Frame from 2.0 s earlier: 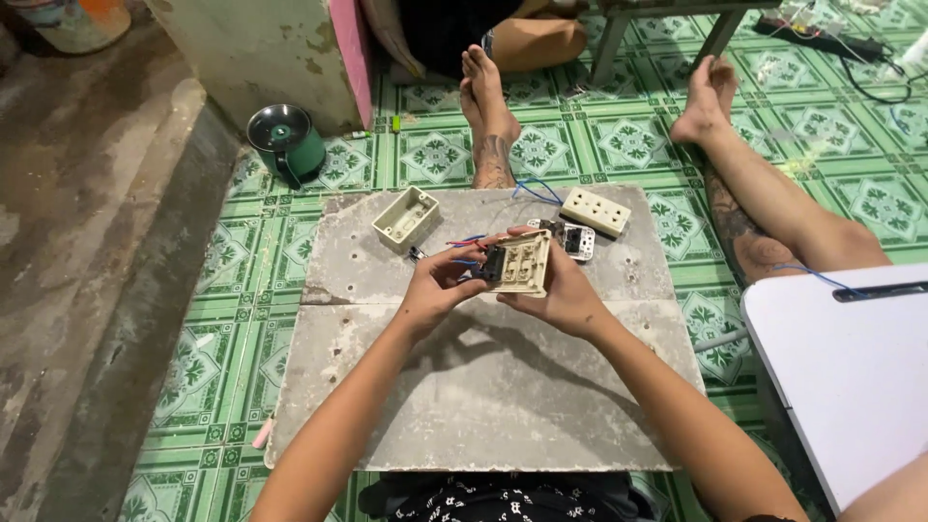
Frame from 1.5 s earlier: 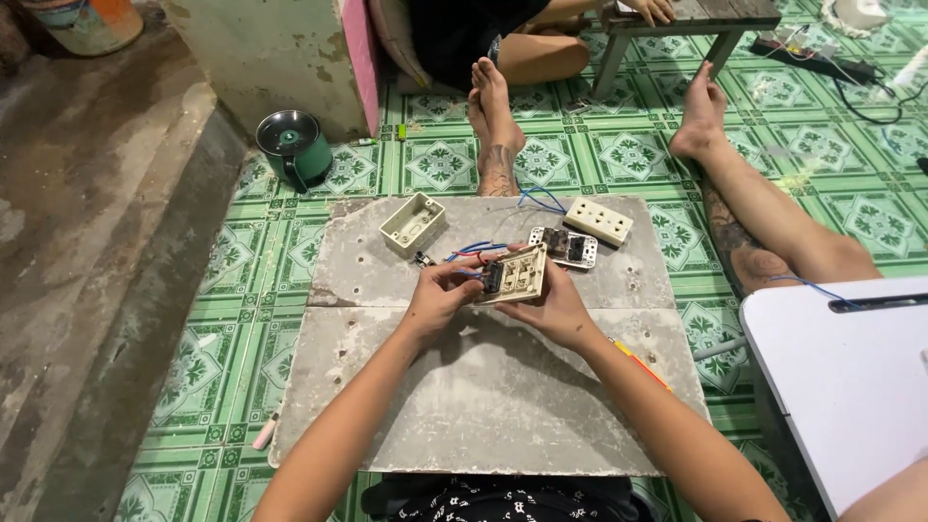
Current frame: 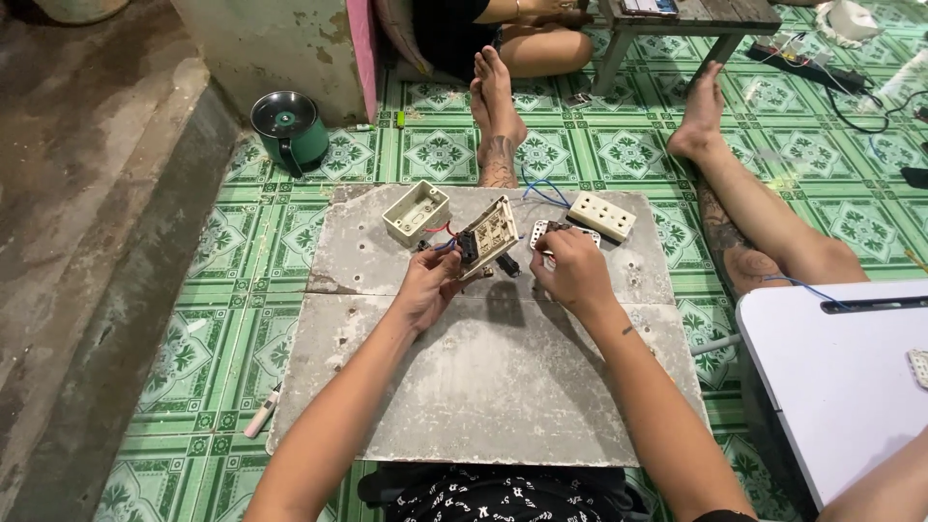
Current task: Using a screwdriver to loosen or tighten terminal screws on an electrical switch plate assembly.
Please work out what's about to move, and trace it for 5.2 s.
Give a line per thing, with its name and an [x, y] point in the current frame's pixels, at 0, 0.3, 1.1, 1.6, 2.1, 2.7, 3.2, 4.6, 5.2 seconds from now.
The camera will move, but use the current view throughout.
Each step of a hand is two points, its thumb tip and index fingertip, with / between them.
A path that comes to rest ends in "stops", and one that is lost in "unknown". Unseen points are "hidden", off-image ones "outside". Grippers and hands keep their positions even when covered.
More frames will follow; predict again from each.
cream switch plate with black terminal block and red wire: [486, 238] [485, 237] [505, 246] [508, 248] [510, 250] [505, 250] stops
short blue wire piece: [447, 246] [445, 246] [470, 258] [473, 262] [475, 263] [479, 266] [478, 265] [475, 262] [466, 257]
left hand: [458, 249]/[459, 243] [457, 250]/[459, 244] [487, 260]/[484, 255] [490, 269]/[486, 261] [496, 268]/[491, 264] [493, 276]/[489, 268] [492, 278]/[489, 268] [491, 271]/[487, 261] [479, 260]/[476, 256]
right hand: [536, 254]/[539, 250] [535, 250]/[530, 244] [517, 250]/[517, 251] [498, 263]/[501, 260] [500, 267]/[502, 264] [502, 272]/[502, 263] [503, 274]/[499, 263] [497, 268]/[495, 262] [551, 265]/[545, 247]

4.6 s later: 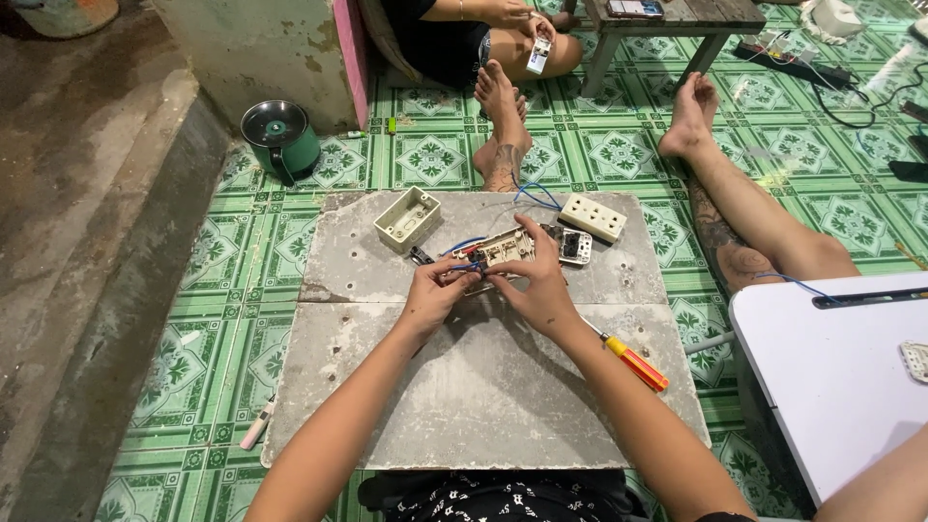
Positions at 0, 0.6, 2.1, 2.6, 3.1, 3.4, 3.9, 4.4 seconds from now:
cream switch plate with black terminal block and red wire: [500, 255] [495, 251] [526, 324] stops
screwdriver with red and yellow handle: [603, 338] [603, 338] [596, 326] [609, 314] [542, 340] [511, 340] [525, 344] [522, 347]
short blue wire piece: [467, 268] [458, 264] [502, 314] stops
left hand: [483, 278]/[479, 267] [471, 267]/[468, 262] [508, 331]/[510, 320] [506, 334]/[507, 321] [485, 302]/[493, 283] [454, 267]/[472, 288] [469, 282]/[480, 303] [509, 350]/[512, 336]
right hand: [489, 274]/[486, 269] [542, 270]/[535, 252] [615, 351]/[620, 335] [630, 339]/[636, 324] [564, 375]/[563, 347] [536, 380]/[541, 350] stops

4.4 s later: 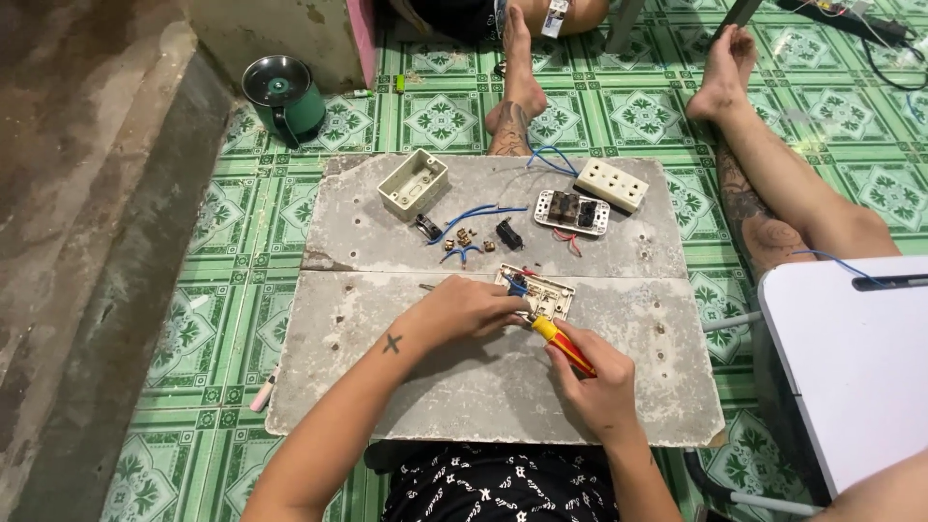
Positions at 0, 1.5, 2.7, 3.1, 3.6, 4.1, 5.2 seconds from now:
cream switch plate with black terminal block and red wire: [534, 296] [531, 297] [519, 290] [524, 276] [517, 236] stops
screwdriver with red and yellow handle: [531, 319] [663, 314] [631, 306] stops
short blue wire piece: [516, 287] [513, 285] [512, 288] [506, 269] [473, 246] [481, 238] [483, 241]
left hand: [517, 320]/[521, 306] [502, 300]/[506, 240] [513, 311]/[516, 275] [511, 294]/[512, 258] [496, 261]/[490, 226] [494, 248]/[484, 233] [506, 251]/[500, 245]
right hand: [550, 351]/[555, 321] [691, 351]/[697, 323] [531, 308]/[530, 301] [550, 287]/[545, 277] [508, 250]/[508, 246] [511, 250]/[511, 245] [514, 257]/[506, 248]

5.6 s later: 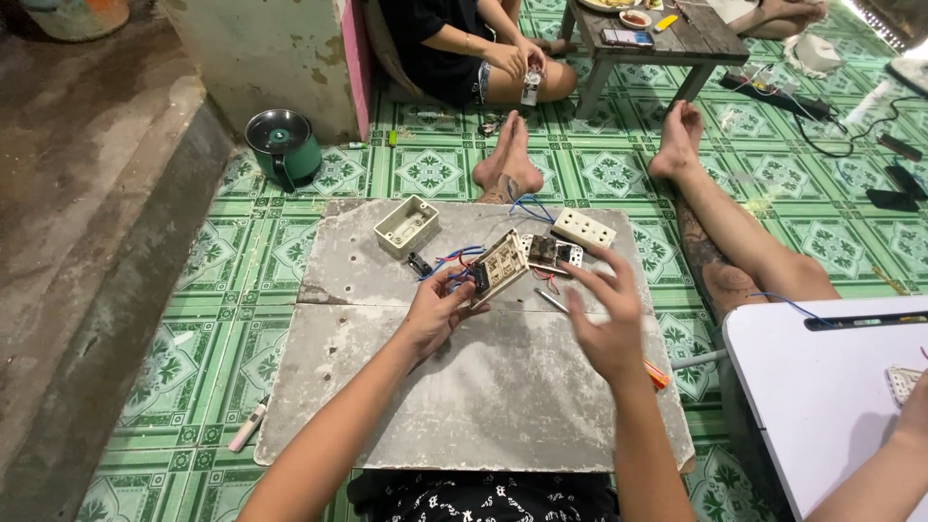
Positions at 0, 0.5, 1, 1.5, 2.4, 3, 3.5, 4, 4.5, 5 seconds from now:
cream switch plate with black terminal block and red wire: [494, 268] [497, 277] [510, 292] [522, 303] [521, 301] [517, 298] [504, 293] [496, 303] stops
screwdriver with red and yellow handle: [566, 312] [601, 337] [663, 327] [624, 319] [607, 316] [627, 320] [645, 321] [632, 321] [624, 322] [619, 322]
short blue wire piece: [460, 277] [458, 281] [473, 292] [480, 302] [482, 301] [480, 307] hidden hidden hidden hidden
left hand: [476, 282]/[470, 282] [470, 294]/[476, 276] [482, 307]/[482, 300] [493, 317]/[487, 319] [497, 316]/[495, 311] [493, 318]/[489, 305] [471, 307]/[496, 287] [471, 317]/[491, 294] [468, 310]/[483, 282] [469, 316]/[484, 290]
right hand: [564, 292]/[556, 265] [637, 375]/[638, 350] [796, 325]/[775, 295] [728, 320]/[719, 301] [708, 317]/[700, 296] [740, 333]/[727, 308] [761, 339]/[744, 313] [736, 333]/[725, 311] [721, 329]/[712, 311] [714, 330]/[705, 311]

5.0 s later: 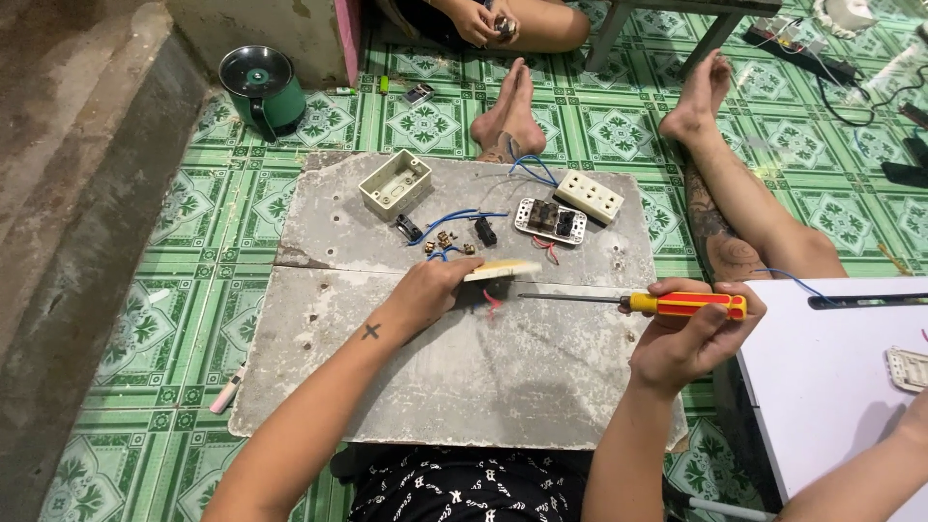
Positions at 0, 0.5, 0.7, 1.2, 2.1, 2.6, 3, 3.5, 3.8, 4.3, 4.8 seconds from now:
cream switch plate with black terminal block and red wire: [497, 271] [501, 276] [497, 271] [501, 273] [477, 231] [472, 255] [484, 261] [491, 281] [499, 289] stops
screwdriver with red and yellow handle: [628, 300] [625, 303] [627, 306] [619, 309] [599, 306] [597, 304] [594, 303] [592, 335] [589, 365] [581, 359] [580, 348]
left hand: [465, 285]/[482, 258] [470, 280]/[486, 260] [465, 276]/[486, 261] [461, 284]/[478, 256] [462, 261]/[459, 246] [468, 270]/[470, 250] [468, 281]/[470, 259] [457, 285]/[481, 267] [461, 290]/[489, 272] [461, 313]/[494, 261] [481, 295]/[479, 270]
right hand: [733, 313]/[723, 290] [732, 313]/[723, 286] [730, 315]/[719, 287] [705, 310]/[705, 290] [653, 289]/[653, 273] [651, 289]/[653, 274] [647, 287]/[649, 272] [635, 364]/[646, 335] [620, 399]/[618, 360] [625, 392]/[604, 367] [613, 385]/[600, 355]

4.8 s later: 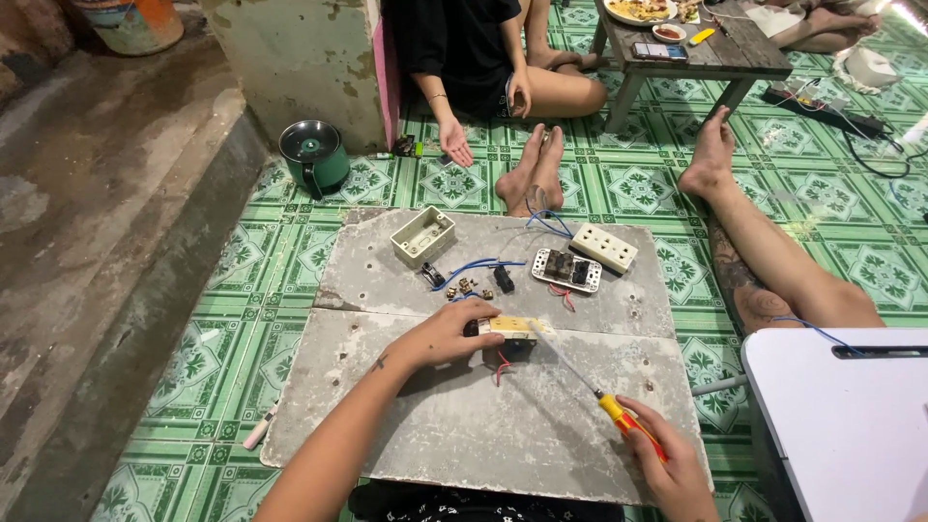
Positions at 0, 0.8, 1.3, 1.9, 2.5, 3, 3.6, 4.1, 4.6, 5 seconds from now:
cream switch plate with black terminal block and red wire: [515, 329] [518, 335] [519, 332] [518, 313] [480, 271] [490, 306] [499, 340] [502, 349] stops
screwdriver with red and yellow handle: [599, 396] [582, 406] [595, 401] [586, 400] [621, 385] [587, 384] [580, 382] [572, 376] stops
left hand: [498, 340]/[497, 317] [500, 357]/[497, 307] [501, 357]/[499, 307] [502, 342]/[494, 289] [441, 269]/[451, 278] [458, 282]/[473, 295] [470, 304]/[472, 324] [481, 307]/[481, 329] [492, 311]/[502, 326] [489, 310]/[504, 320]
right hand: [633, 435]/[619, 404] [601, 457]/[601, 419] [607, 452]/[614, 410] [596, 449]/[603, 408] [627, 431]/[635, 391] [596, 428]/[601, 393] [589, 430]/[595, 392] stops

